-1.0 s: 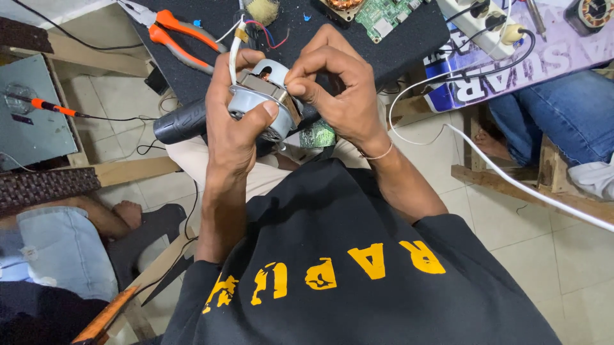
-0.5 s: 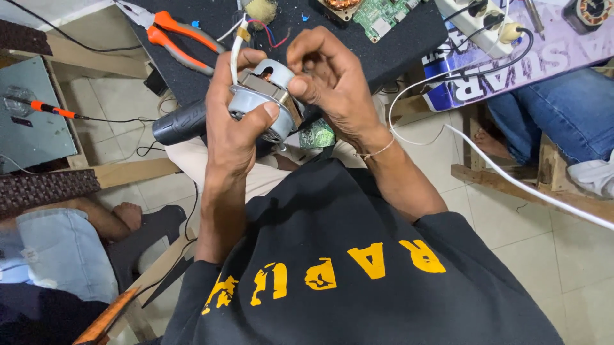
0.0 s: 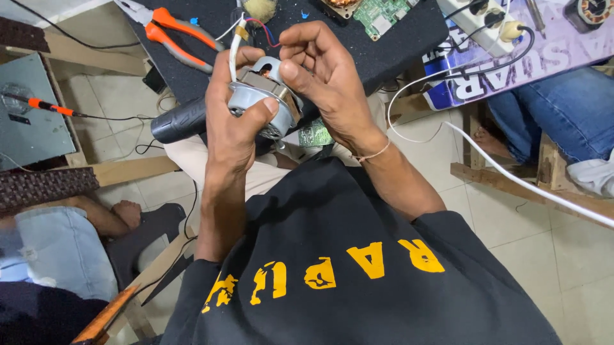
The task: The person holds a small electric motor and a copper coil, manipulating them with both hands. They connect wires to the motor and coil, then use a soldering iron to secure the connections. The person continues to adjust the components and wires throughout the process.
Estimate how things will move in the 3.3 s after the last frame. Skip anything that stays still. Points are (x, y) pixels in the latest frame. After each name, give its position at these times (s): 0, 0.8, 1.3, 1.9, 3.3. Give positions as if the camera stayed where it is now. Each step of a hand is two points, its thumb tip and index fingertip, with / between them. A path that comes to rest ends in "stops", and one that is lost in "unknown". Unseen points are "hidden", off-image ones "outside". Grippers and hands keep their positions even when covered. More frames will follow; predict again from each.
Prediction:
small silver electric motor with wires: (265, 98) (274, 107) (278, 107) (286, 114) (343, 81)
left hand: (274, 103)/(260, 56) (283, 112)/(271, 67) (287, 112)/(275, 71) (298, 115)/(290, 71) (262, 75)/(232, 57)
right hand: (283, 67)/(283, 40) (285, 60)/(291, 32) (296, 52)/(310, 10) (279, 15)/outside (341, 102)/(341, 44)

